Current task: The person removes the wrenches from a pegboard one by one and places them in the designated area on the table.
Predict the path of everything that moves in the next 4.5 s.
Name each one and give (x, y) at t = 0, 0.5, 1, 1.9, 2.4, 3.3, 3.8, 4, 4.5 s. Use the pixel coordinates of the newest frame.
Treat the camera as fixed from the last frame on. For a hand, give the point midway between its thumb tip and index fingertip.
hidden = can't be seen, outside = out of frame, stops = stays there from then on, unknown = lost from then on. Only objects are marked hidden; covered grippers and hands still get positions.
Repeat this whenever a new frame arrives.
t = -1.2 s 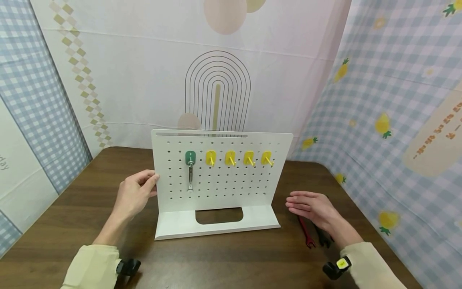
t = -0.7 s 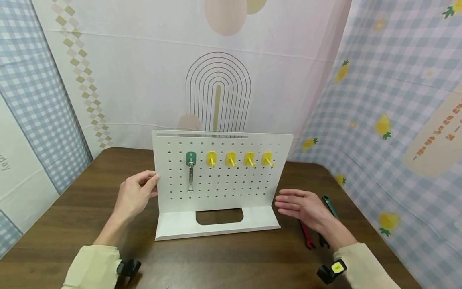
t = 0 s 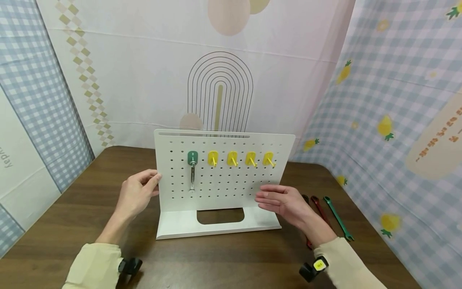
silver combination wrench: (193, 176) (193, 176) (193, 176) (193, 176) (193, 176) (193, 176) (191, 178) (190, 183) (191, 189)
right hand: (264, 191) (251, 186) (243, 184) (230, 183) (220, 181) (201, 179) (196, 180) (193, 182) (191, 186)

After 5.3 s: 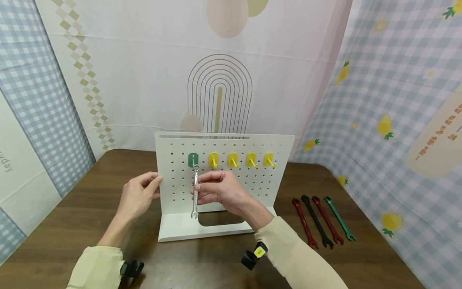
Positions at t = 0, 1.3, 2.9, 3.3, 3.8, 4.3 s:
silver combination wrench: (196, 192) (229, 203) (263, 207) (274, 209) (283, 211) (290, 215)
right hand: (196, 187) (229, 195) (264, 196) (274, 198) (283, 200) (289, 204)

